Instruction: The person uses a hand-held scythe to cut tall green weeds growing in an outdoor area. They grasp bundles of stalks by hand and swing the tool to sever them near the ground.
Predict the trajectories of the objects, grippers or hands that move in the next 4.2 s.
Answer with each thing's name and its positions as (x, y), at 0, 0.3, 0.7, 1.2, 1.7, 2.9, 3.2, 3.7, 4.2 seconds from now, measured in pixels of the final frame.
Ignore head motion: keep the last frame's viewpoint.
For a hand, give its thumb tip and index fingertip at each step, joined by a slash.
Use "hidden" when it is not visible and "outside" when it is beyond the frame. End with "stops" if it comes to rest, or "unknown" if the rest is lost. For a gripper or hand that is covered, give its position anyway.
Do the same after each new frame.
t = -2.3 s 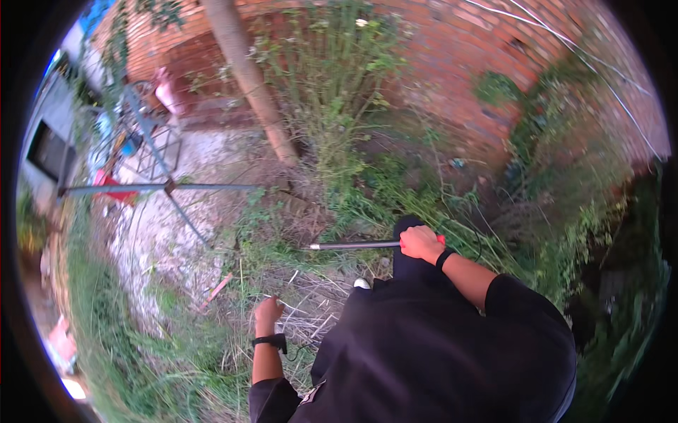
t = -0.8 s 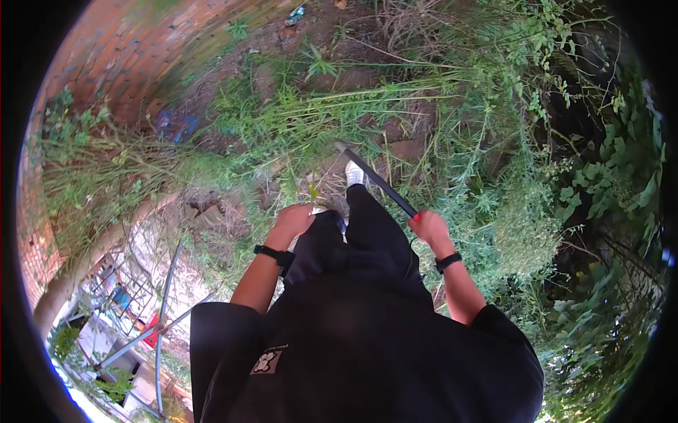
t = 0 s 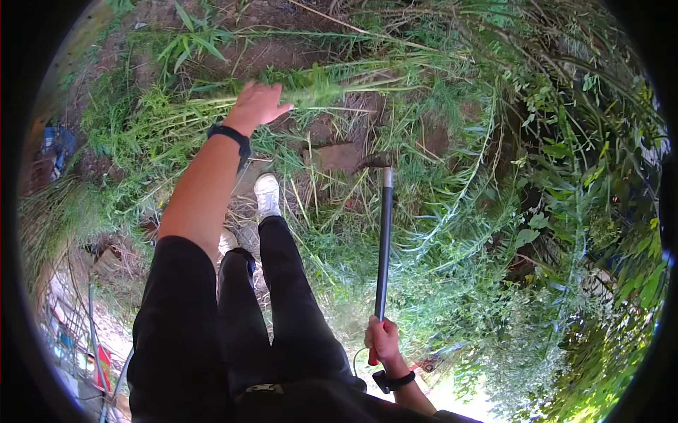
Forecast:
black sickle with red grip: (385, 254) (392, 237) (391, 231) (316, 256) (324, 353) (321, 313) (301, 224) (303, 206) (296, 203)
long thin weed stalk: (249, 100) (207, 181) (170, 279) (166, 353) hidden hidden hidden hidden hidden
thin green weed stem: hidden hidden hidden hidden hidden (248, 264) (250, 211) stops
left hand: (289, 97)/(279, 80) (288, 213)/(269, 208) (263, 263)/(248, 261) (230, 318)/(223, 316) (195, 365)/(192, 365) (240, 285)/(232, 274) (249, 227)/(242, 226) (236, 228)/(235, 229) (238, 229)/(236, 232)
right hand: (372, 318)/(372, 331) (376, 307)/(372, 321) (375, 303)/(373, 321) (332, 332)/(340, 344) (327, 387)/(332, 393) (322, 347)/(318, 357) (298, 249)/(293, 262) (298, 237)/(295, 251) (295, 229)/(291, 243)

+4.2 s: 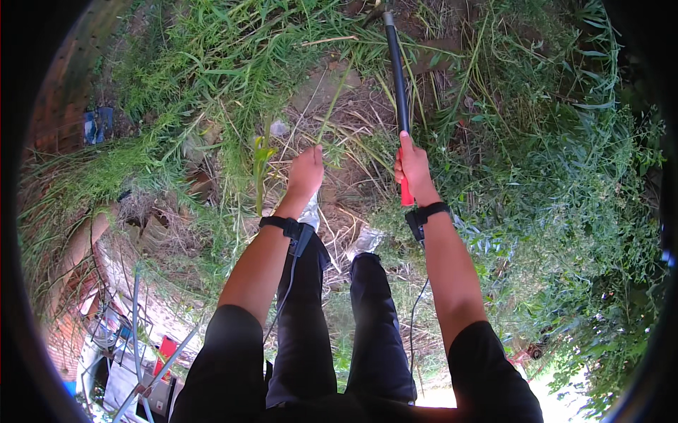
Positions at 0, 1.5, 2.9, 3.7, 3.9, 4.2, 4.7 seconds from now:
black sickle with red grip: (400, 93) (417, 119) (314, 149) (406, 253) (407, 301) (409, 344) (452, 334)
weed stalk with leafy tip: hidden hidden hidden hidden hidden (451, 247) (406, 283)
left hand: (317, 147)/(315, 156) (238, 167)/(227, 162) (263, 166)/(257, 173) (335, 122)/(326, 99) (420, 208)/(421, 197) (448, 266)/(463, 253) (400, 295)/(409, 289)
right hand: (404, 133)/(400, 158) (423, 183)/(420, 207) (350, 195)/(369, 207) (423, 324)/(429, 327) (424, 359)/(429, 359) (411, 396)/(415, 396) (434, 398)/(438, 402)

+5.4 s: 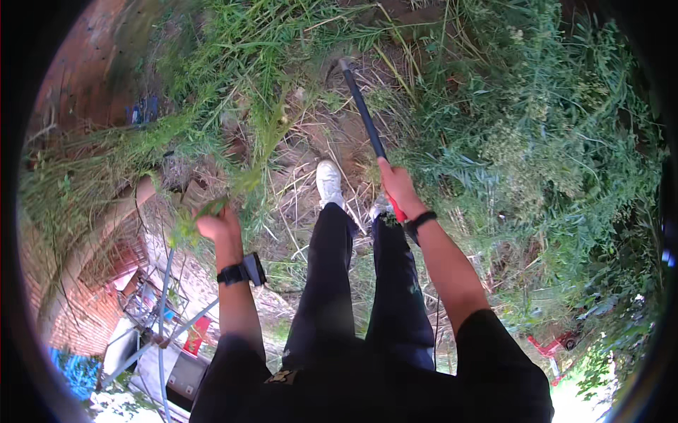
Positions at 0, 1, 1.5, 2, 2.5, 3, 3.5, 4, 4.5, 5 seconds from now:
black sickle with red grip: (370, 127) (360, 181) (374, 164) (419, 224) (555, 229) (534, 247) (536, 205) (526, 205) (502, 260) (437, 298)
weed stalk with leafy tip: (244, 185) (251, 204) (182, 326) hidden hidden hidden hidden hidden hidden hidden
left hand: (193, 210)/(202, 207) (187, 245)/(198, 256) (173, 335)/(177, 331) (259, 371)/(253, 368) (198, 239)/(183, 209) unknown
right hand: (380, 159)/(383, 186) (377, 232)/(389, 246) (403, 221)/(417, 236) (452, 279)/(463, 281) (508, 305)/(510, 305) (479, 317)/(477, 319) (487, 311)/(485, 315) (479, 311)/(478, 310) (452, 338)/(449, 337) (401, 339)/(397, 339)

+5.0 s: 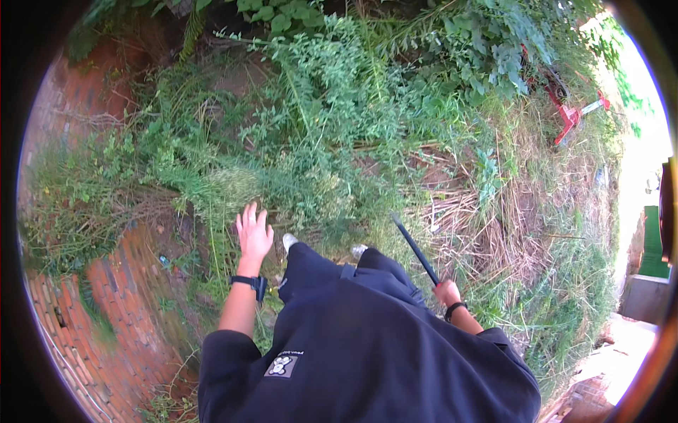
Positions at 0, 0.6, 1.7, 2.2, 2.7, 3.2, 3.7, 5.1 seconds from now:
black sickle with red grip: (416, 252) (432, 243) (381, 222) (364, 241) (345, 228) (296, 205) (304, 188) (267, 131)
left hand: (267, 228)/(263, 212) (294, 248)/(288, 240) (252, 295)/(238, 286) (207, 253)/(189, 234) (204, 186)/(201, 173) (186, 260)/(187, 258) (192, 256)/(192, 255) (192, 260)/(192, 257)
right hand: (434, 289)/(439, 291) (439, 285)/(442, 289) (409, 270)/(414, 274) (394, 294)/(402, 296) (379, 281)/(388, 282) (338, 241)/(347, 242) (326, 224)/(336, 228) (289, 160)/(297, 165)

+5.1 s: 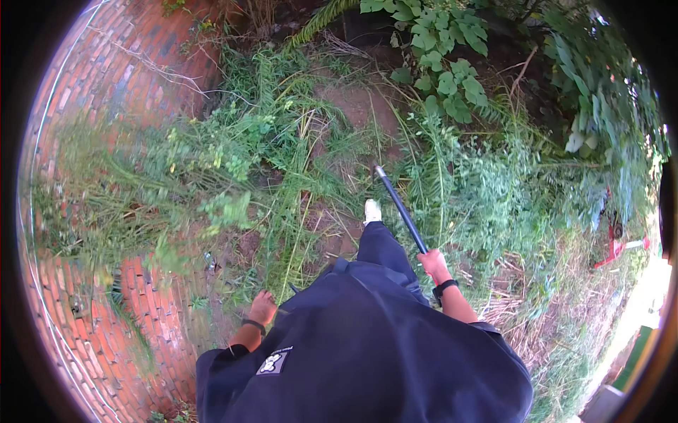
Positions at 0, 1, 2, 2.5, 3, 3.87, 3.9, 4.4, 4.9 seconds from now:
black sickle with red grip: (403, 211) (369, 104) (320, 44) (334, 53) (339, 57) (344, 58) (344, 58) (325, 65) (328, 69)
bundle of tall leafy weed stalks: hidden hidden hidden (262, 84) (262, 84) (283, 88) (283, 88) (317, 83) (315, 89)
left hand: (270, 305)/(269, 301) (299, 148)/(295, 154) (354, 171)/(359, 178) (363, 132)/(367, 139) (343, 107)/(342, 111) (285, 91)/(280, 98) (287, 91)/(283, 99) (319, 89)/(320, 95) (316, 91)/(316, 98)
right hand: (419, 257)/(423, 262) (400, 140)/(408, 143) (343, 55)/(348, 52) (357, 55)/(360, 51) (355, 65)/(360, 63) (353, 60)/(358, 66) (353, 61)/(358, 66) (332, 68)/(339, 73) (338, 72)/(347, 76)

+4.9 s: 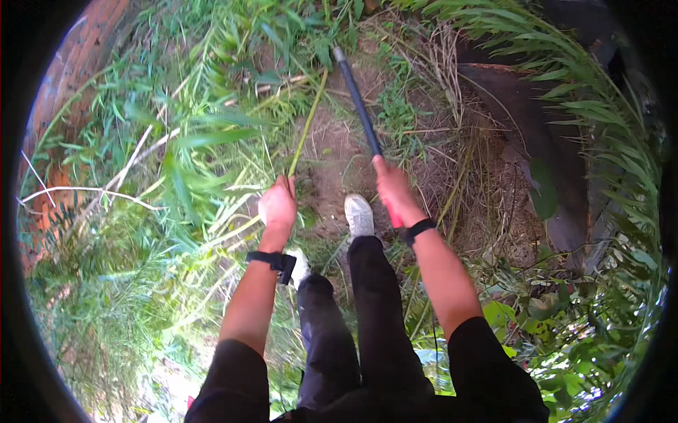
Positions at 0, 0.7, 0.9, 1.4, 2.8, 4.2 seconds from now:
black sickle with red grip: (366, 125) (364, 129) (355, 132) (348, 129) (383, 212) (467, 358)
bundle of tall leafy weed stalks: (291, 174) (230, 147) (223, 150) (278, 171) (239, 296) (109, 280)
left hand: (291, 178)/(283, 187) (250, 148)/(230, 143) (236, 148)/(207, 127) (286, 170)/(272, 180) (357, 305)/(342, 299) (223, 391)/(248, 375)
right hand: (374, 158)/(378, 184) (369, 161)/(373, 187) (361, 165)/(366, 187) (339, 171)/(346, 176) (403, 295)/(411, 291) (475, 398)/(486, 395)

